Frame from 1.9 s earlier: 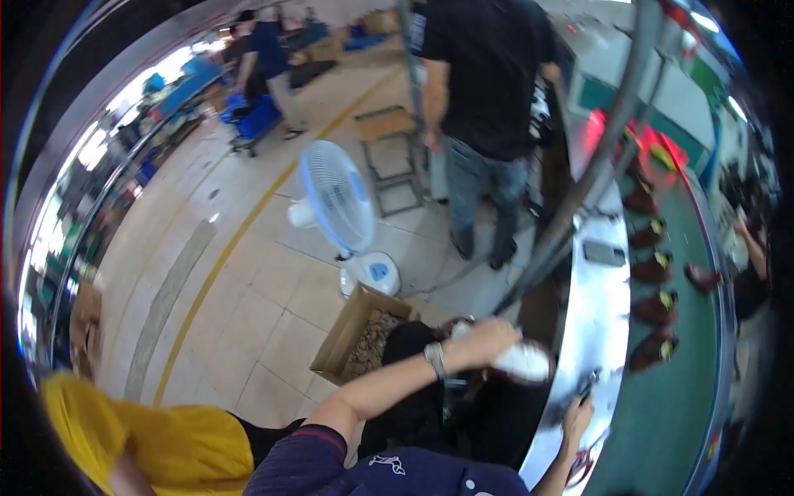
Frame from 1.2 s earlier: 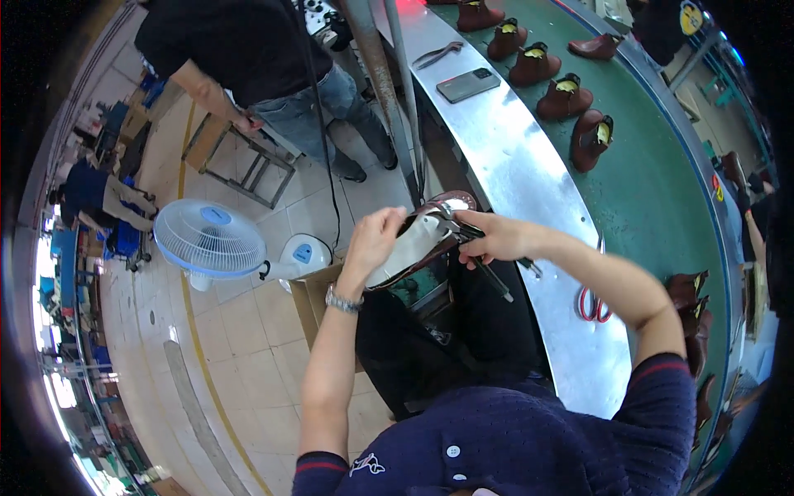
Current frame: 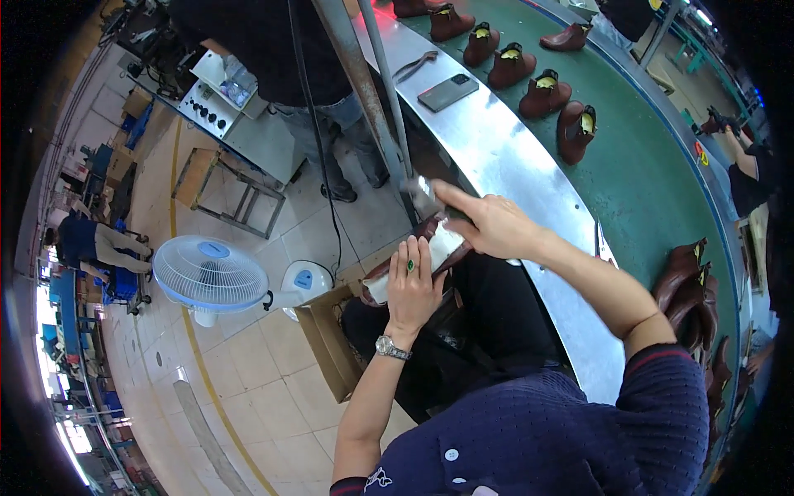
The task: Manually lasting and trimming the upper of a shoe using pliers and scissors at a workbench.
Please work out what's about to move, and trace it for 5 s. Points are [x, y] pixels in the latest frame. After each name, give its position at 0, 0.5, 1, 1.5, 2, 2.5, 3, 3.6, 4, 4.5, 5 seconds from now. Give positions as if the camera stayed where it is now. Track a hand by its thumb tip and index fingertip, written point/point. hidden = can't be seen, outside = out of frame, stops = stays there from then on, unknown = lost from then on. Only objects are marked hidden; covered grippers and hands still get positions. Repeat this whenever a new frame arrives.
brown leather ankle boot: [419, 257] [419, 255] [423, 252] [425, 251] [420, 255] [421, 250] [426, 306] [408, 326] stops
green-handled lasting pliers: [440, 205] [442, 211] [436, 233] [423, 231] [414, 249] [398, 253] [451, 269] [420, 342] [424, 351] [418, 350] [428, 357]
left hand: [440, 273]/[422, 239] [441, 269]/[422, 237] [443, 268]/[425, 242] [420, 282]/[398, 248] [424, 280]/[401, 253] [404, 294]/[379, 261] [442, 341]/[377, 314] [398, 355]/[400, 354] [408, 359]/[400, 353] [410, 359]/[401, 354] [400, 359]/[392, 334]
right hand: [453, 229]/[438, 189] [458, 233]/[444, 194] [456, 249]/[432, 215] [446, 249]/[421, 205] [441, 268]/[411, 225] [414, 274]/[396, 227] [465, 284]/[445, 252] [451, 349]/[413, 327] [457, 360]/[414, 338] [464, 354]/[413, 336] [473, 350]/[418, 348]

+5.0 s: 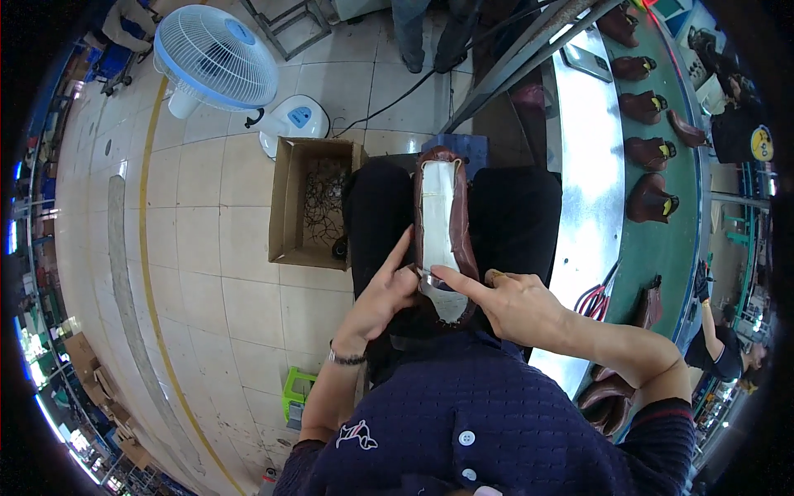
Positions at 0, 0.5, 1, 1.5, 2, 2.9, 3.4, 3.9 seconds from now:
brown leather ankle boot: [443, 233] [445, 230] [424, 237] [426, 237] [427, 234] [434, 224] stops
green-handled lasting pliers: [440, 283] [452, 271] [413, 167] [427, 199] [419, 215] [426, 283] [395, 260] [402, 265]
left hand: [411, 269]/[406, 232] [435, 229]/[419, 195] [425, 225]/[410, 186] [424, 223]/[411, 185] [430, 240]/[413, 183] [410, 245]/[411, 211] [421, 266]/[408, 214] [418, 268]/[403, 234]
right hand: [486, 302]/[439, 268] [491, 289]/[445, 255] [453, 197]/[397, 155] [467, 216]/[424, 172] [454, 238]/[414, 191] [479, 271]/[418, 273] [460, 273]/[392, 239] [465, 278]/[399, 246]

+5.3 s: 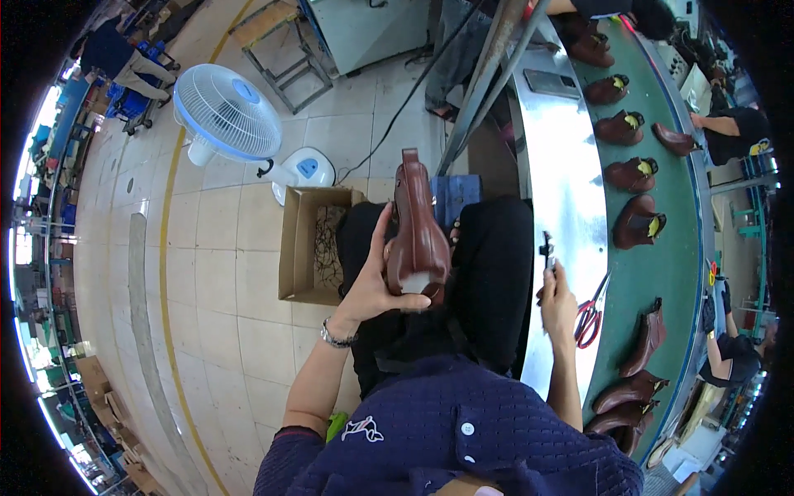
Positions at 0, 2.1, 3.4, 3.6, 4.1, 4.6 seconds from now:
brown leather ankle boot: [417, 236] [436, 303] [647, 299] [644, 333] stops
green-handled lasting pliers: [547, 258] [498, 310] [569, 298] stops
left hand: [430, 304]/[390, 208] [458, 290]/[431, 242] [479, 216]/[492, 206] [487, 234]/[496, 221] [478, 255]/[489, 246] [453, 249]/[464, 241]
right hand: [547, 274]/[555, 263] [487, 313]/[492, 336] [643, 308]/[650, 320] [610, 294]/[626, 297] [539, 248]/[566, 238] [625, 242]/[650, 246]

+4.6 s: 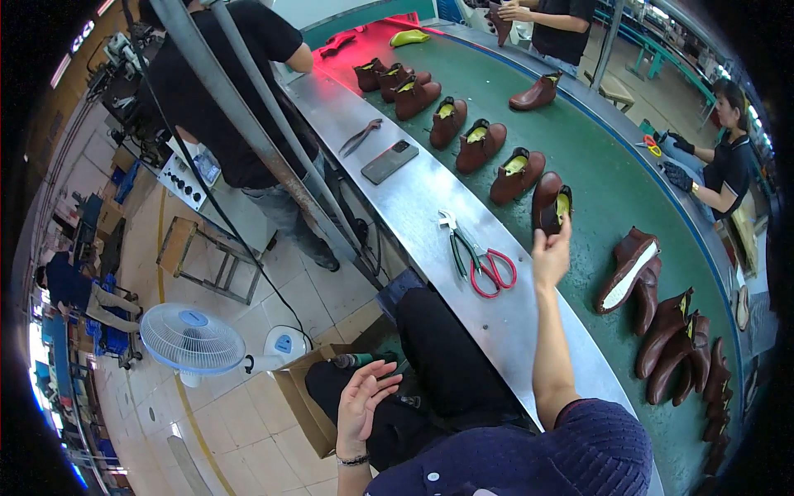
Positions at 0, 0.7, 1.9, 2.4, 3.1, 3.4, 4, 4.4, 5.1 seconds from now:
brown leather ankle boot: [551, 206] [517, 313] [346, 392] [368, 403] [374, 390] [372, 391] [376, 385] [372, 385] [379, 389]
green-handled lasting pliers: [463, 246] [463, 246] [460, 238] [472, 237] [361, 357] [361, 357] [326, 346] [319, 344] [334, 342]
short black string: hidden [497, 387] [335, 417] [342, 386] [340, 373] [338, 375] [343, 370] [337, 374] [347, 374]
left hand: [371, 378]/[382, 363] [455, 387]/[427, 321] [350, 426]/[339, 402] [344, 398]/[352, 384] [321, 362]/[313, 352] [317, 365]/[313, 353] [325, 368]/[320, 355] [321, 369]/[316, 358] [370, 404]/[358, 376]
right hand: [539, 233]/[563, 214] [532, 244]/[541, 255] [458, 262]/[469, 239] [470, 244]/[466, 239] [356, 371]/[353, 345] [366, 372]/[347, 345] [343, 354]/[313, 328] [343, 356]/[304, 331] [355, 369]/[317, 331]

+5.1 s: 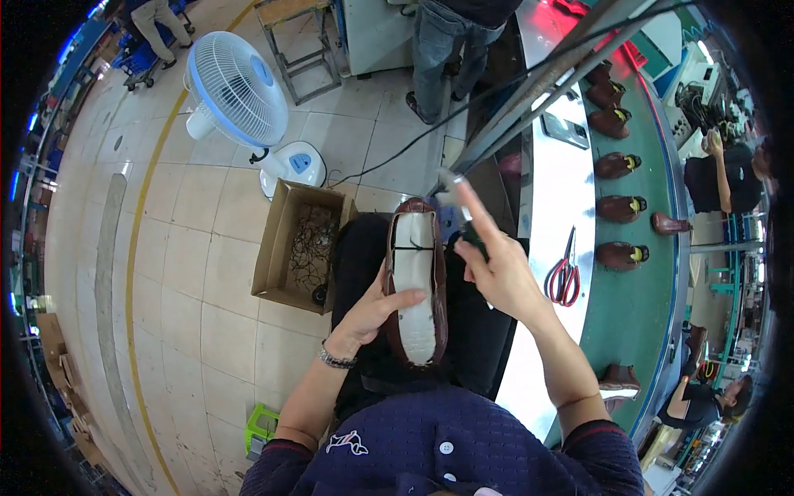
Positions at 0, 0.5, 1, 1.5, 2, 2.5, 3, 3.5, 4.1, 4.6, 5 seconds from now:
brown leather ankle boot: [416, 283] [433, 311] [439, 321] [438, 334] [434, 325] [436, 330] [434, 333] [432, 320] [435, 307] [372, 288] [405, 278]
green-handled lasting pliers: [463, 213] [475, 314] [479, 368] [470, 370] [464, 363] [475, 374] [466, 376] [487, 359] [545, 343] stops
red-handled scissors: [564, 273] [564, 273] [564, 273] [564, 273] [564, 273] [564, 273] [564, 273] [564, 273] [564, 273] [562, 267] [533, 293]
short black string: [413, 247] hidden hidden hidden hidden hidden hidden [423, 377] [432, 372] [316, 256] [384, 237]
left hand: [424, 297]/[410, 254] [423, 309]/[419, 254] [459, 306]/[438, 284] [459, 325]/[435, 301] [452, 303]/[431, 290] [437, 297]/[434, 296] [442, 302]/[433, 298] [425, 294]/[427, 278] [426, 369]/[417, 275] [329, 255]/[347, 246] [385, 238]/[397, 239]
right hand: [456, 255]/[462, 189] [448, 364]/[469, 306] [469, 363]/[460, 386] [454, 384]/[480, 404] [443, 373]/[474, 389] [455, 361]/[477, 395] [444, 373]/[466, 403] [474, 347]/[471, 376] [551, 343]/[563, 329] [557, 282]/[566, 276] [540, 321]/[510, 307]

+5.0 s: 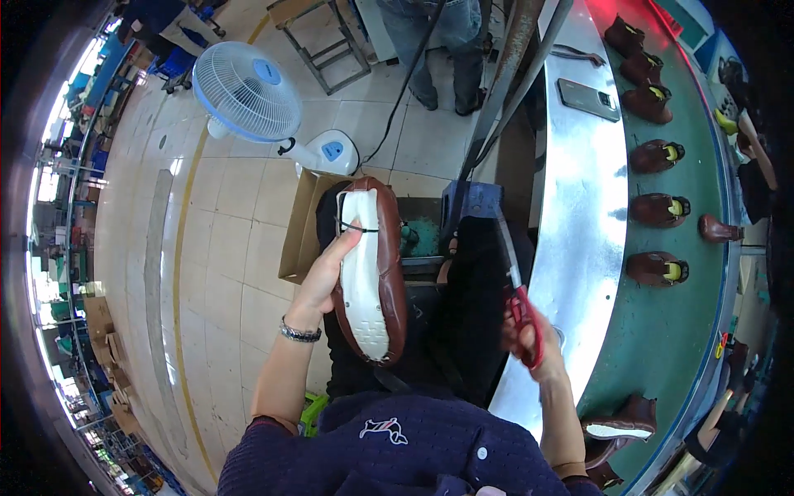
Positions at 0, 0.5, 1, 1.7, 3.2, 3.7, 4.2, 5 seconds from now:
brown leather ankle boot: [370, 270] [380, 265] [374, 260] [374, 271] [455, 184] [444, 198] [436, 191] [432, 186]
green-handled lasting pliers: [549, 359] [549, 359] [549, 359] [549, 359] [502, 220] [491, 213] [484, 173] [478, 169]
red-handled scissors: [519, 298] [376, 311] [393, 307] [574, 268] [577, 275] stops
short black string: [357, 228] [384, 227] [379, 225] [199, 244] hidden hidden hidden hidden
left hand: [353, 229]/[376, 229] [371, 255]/[365, 235] [378, 247]/[363, 205] [199, 238]/[199, 227] [453, 189]/[447, 151] [447, 231]/[451, 175] [448, 225]/[453, 181] [454, 218]/[454, 174]
right hand: [525, 332]/[504, 310] [423, 340]/[400, 346] [402, 332]/[414, 345] [577, 291]/[589, 280] [490, 231]/[488, 183] [488, 240]/[500, 196] [493, 207]/[500, 149] [493, 205]/[499, 150]

